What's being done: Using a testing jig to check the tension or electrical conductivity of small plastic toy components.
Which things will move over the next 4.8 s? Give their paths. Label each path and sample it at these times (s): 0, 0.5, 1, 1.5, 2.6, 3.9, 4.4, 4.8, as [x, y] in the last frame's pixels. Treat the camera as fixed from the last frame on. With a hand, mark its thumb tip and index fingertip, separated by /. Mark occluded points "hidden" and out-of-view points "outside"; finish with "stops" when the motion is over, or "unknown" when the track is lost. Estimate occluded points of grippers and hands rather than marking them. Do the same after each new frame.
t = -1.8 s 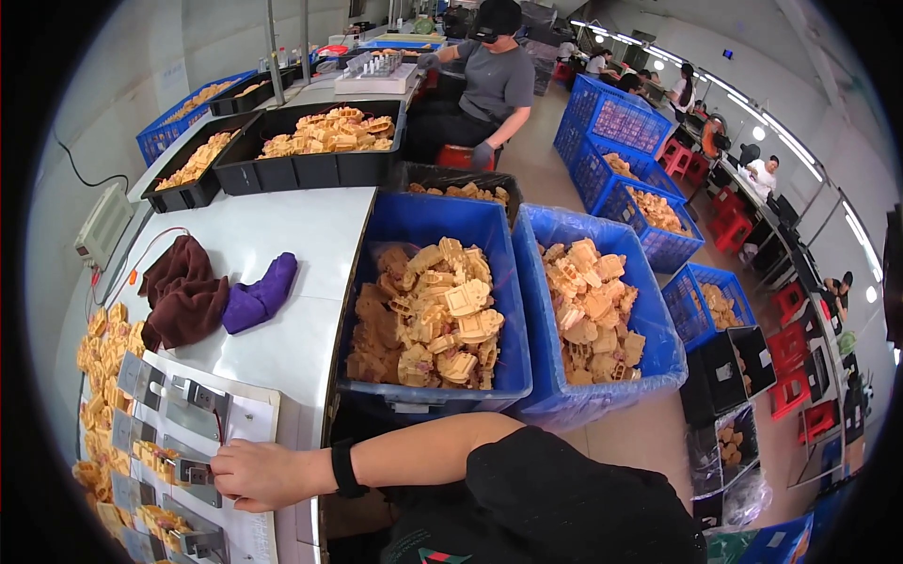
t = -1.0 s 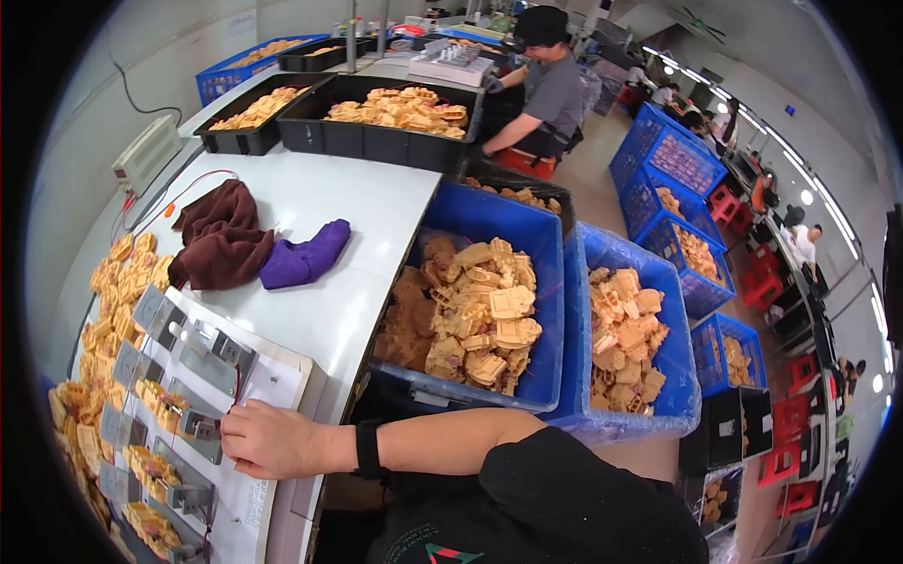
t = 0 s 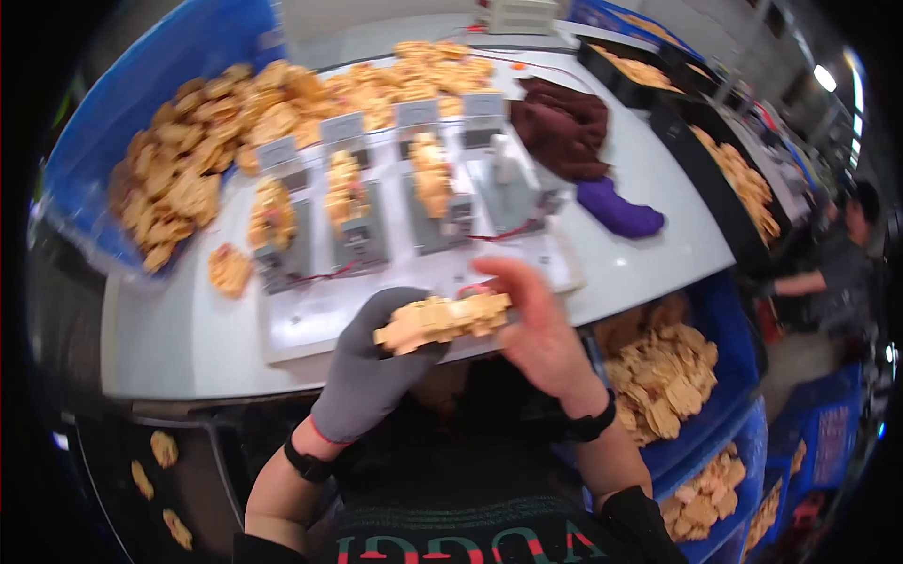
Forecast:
tan plastic toy gearbox with red wire: [442, 320] [455, 267] [376, 266] [333, 281] [401, 282] [514, 308] [645, 293] [654, 287]
left hand: [434, 350]/[416, 302] [417, 324]/[429, 284] [338, 281]/[374, 263] [314, 307]/[333, 275] [355, 277]/[400, 272] [438, 310]/[474, 317] [479, 390]/[508, 362] [490, 387]/[509, 363]
right hand: [476, 336]/[479, 268] [471, 313]/[495, 278] [496, 291]/[506, 280] [540, 240]/[546, 237] [560, 259]/[560, 250] [528, 336]/[548, 310] [641, 323]/[675, 304] [664, 288]/[678, 287]

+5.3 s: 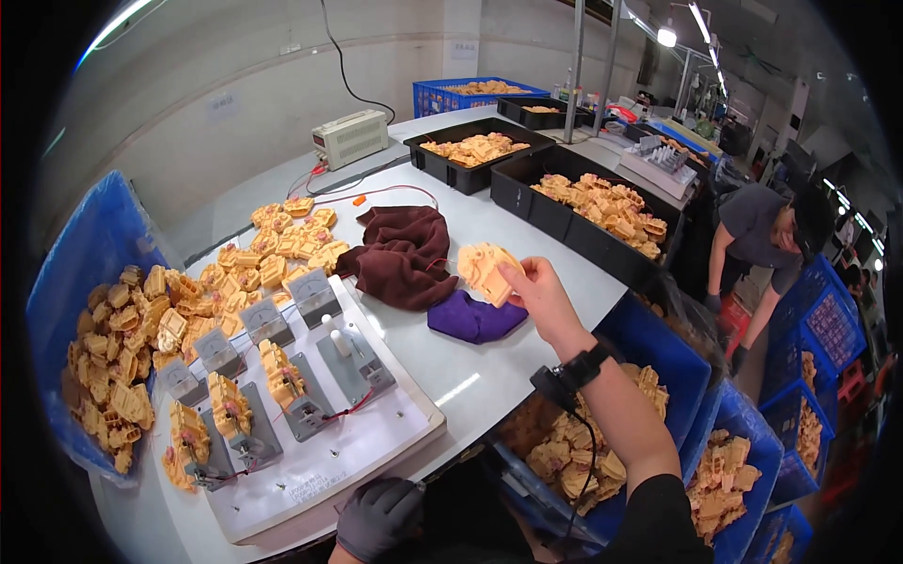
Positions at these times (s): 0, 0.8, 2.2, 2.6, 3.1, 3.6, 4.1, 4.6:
tan plastic toy gearbox with red wire: [488, 272] [477, 201] [469, 204] [469, 314] [464, 126] hidden hidden hidden
tan plastic toy gearbox with red wire: [179, 471] [179, 471] [179, 471] [179, 471] [179, 471] [179, 471] [189, 466] [147, 463]
left hand: [417, 512]/[423, 492] [407, 504]/[417, 488] [411, 506]/[419, 490] [414, 511]/[421, 492] [421, 506]/[424, 487] [412, 524]/[413, 505] [186, 466]/[155, 444] [143, 461]/[148, 450]
right hand: [503, 262]/[512, 265] [466, 189]/[496, 192] [463, 188]/[487, 194] [464, 282]/[479, 287] [485, 165]/[486, 174] [454, 362]/[450, 368] [492, 368]/[488, 371] [495, 365]/[490, 365]

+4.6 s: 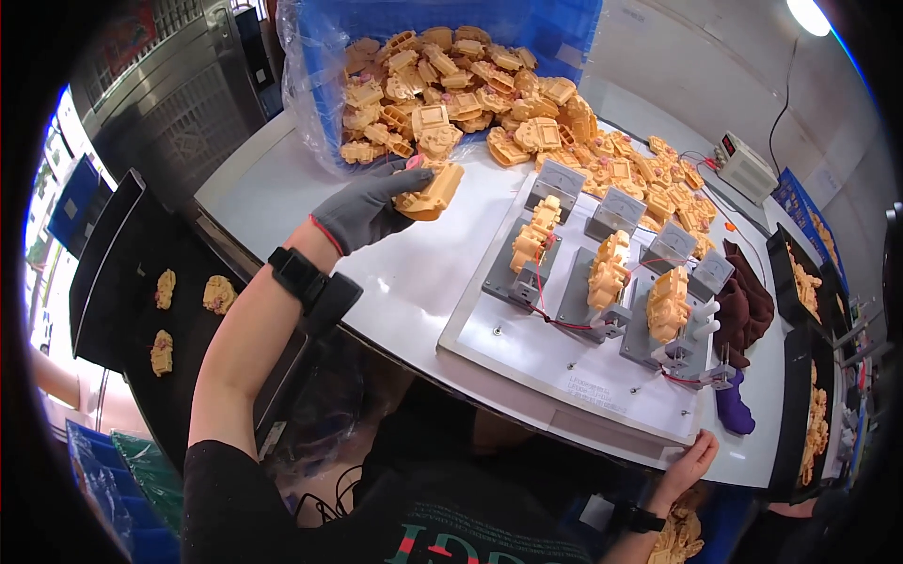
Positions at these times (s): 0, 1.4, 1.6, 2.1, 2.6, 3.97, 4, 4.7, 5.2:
tan plastic toy gearbox with red wire: [429, 189] [668, 393] [668, 391] [692, 322] [722, 261] [712, 327] stops
left hand: [433, 184]/[432, 179] [669, 349]/[676, 364] [668, 347]/[675, 361] [690, 248]/[700, 275] [752, 273]/[726, 228] [668, 380]/[717, 351] [637, 393]/[686, 364] [451, 352]/[451, 328] [456, 360]/[455, 338]
right hand: [706, 437]/[700, 433] [720, 419]/[721, 396] [711, 414]/[713, 395] [697, 399]/[702, 380] [704, 377]/[705, 372] [704, 406]/[713, 397] [695, 409]/[703, 401] [674, 421]/[676, 413] [680, 423]/[678, 417]

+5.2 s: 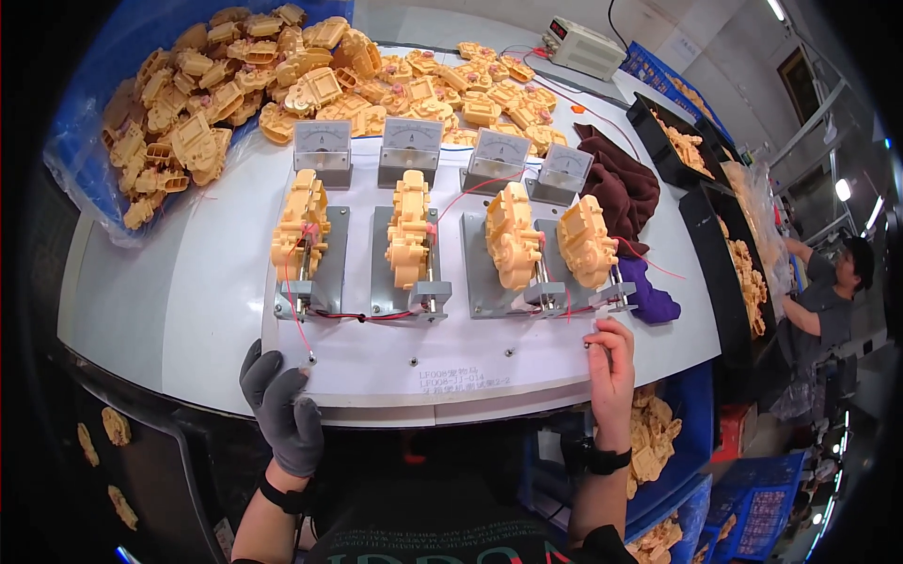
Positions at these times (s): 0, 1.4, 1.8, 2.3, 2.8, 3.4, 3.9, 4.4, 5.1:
left hand: [304, 399]/[295, 372] [276, 387]/[273, 359] [300, 393]/[293, 368] [297, 392]/[292, 365] [303, 393]/[296, 366] [260, 376]/[255, 343] [278, 364]/[274, 343] [282, 363]/[277, 343] [313, 399]/[300, 370]
right hand: [593, 349]/[588, 342] [579, 345]/[577, 338] [593, 347]/[590, 342] [593, 344]/[590, 338] [551, 353]/[558, 339] [476, 344]/[486, 345] [484, 342]/[495, 345] [388, 354]/[400, 350] [432, 372]/[422, 350]

